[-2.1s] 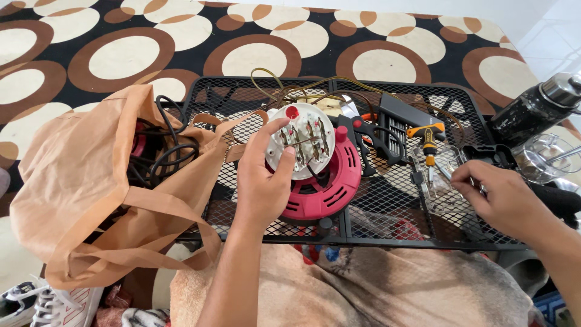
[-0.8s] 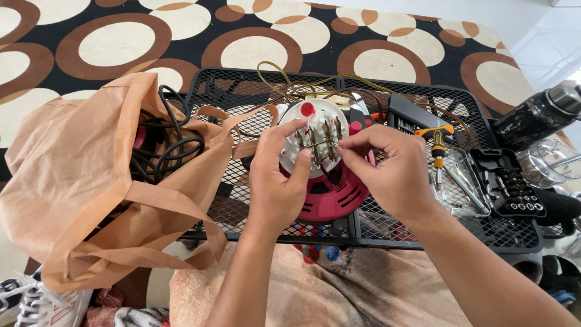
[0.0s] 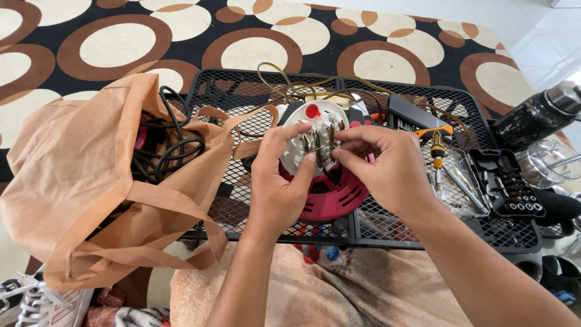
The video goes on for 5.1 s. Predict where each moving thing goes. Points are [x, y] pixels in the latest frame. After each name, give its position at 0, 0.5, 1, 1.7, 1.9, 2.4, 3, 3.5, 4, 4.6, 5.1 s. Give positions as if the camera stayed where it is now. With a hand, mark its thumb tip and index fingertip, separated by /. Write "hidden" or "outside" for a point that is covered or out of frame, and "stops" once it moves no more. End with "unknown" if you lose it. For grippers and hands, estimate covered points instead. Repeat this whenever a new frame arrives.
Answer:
white round socket plate with metal contacts: [317, 137] [315, 141] [319, 142] [323, 147] [323, 148] [318, 142] stops
left hand: [311, 156]/[309, 127] [320, 161]/[306, 120] [325, 163]/[307, 125] [328, 167]/[315, 132] [326, 170]/[315, 131] [322, 164]/[297, 114] [322, 158]/[298, 106] [321, 153]/[299, 106] [322, 151]/[298, 103] [329, 160]/[301, 106] [326, 148]/[302, 110]
right hand: [339, 153]/[337, 136] [337, 157]/[341, 143] [339, 159]/[344, 152] [342, 161]/[347, 159] [342, 164]/[346, 160] [337, 158]/[342, 152] [333, 154]/[340, 147] stops

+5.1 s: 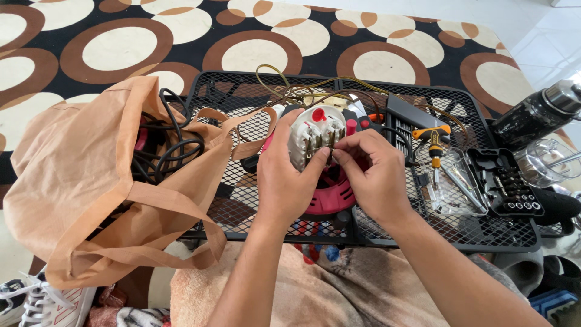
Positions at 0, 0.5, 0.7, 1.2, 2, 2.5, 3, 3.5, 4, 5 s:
white round socket plate with metal contacts: [317, 138] [316, 138] [315, 136] [293, 134] [311, 133] [318, 135] stops
slim silver precision screwdriver: [463, 187] [463, 187] [463, 187] [463, 187] [480, 170] [423, 185] [391, 199] [393, 202] [394, 203] [388, 204]
left hand: [326, 149]/[302, 111] [325, 148]/[301, 111] [323, 147]/[299, 110] [300, 146]/[280, 108] [318, 144]/[298, 109] [325, 148]/[305, 111] [325, 147]/[307, 113] [325, 148]/[307, 112] [325, 148]/[308, 113] [323, 157]/[305, 115]
right hand: [337, 152]/[340, 148] [339, 162]/[344, 152] [394, 166]/[393, 154] [431, 186]/[443, 181] [476, 171]/[481, 173] [423, 184]/[420, 173] [385, 183]/[386, 175] [383, 183]/[384, 172] [381, 182]/[385, 174] [378, 184]/[379, 177]

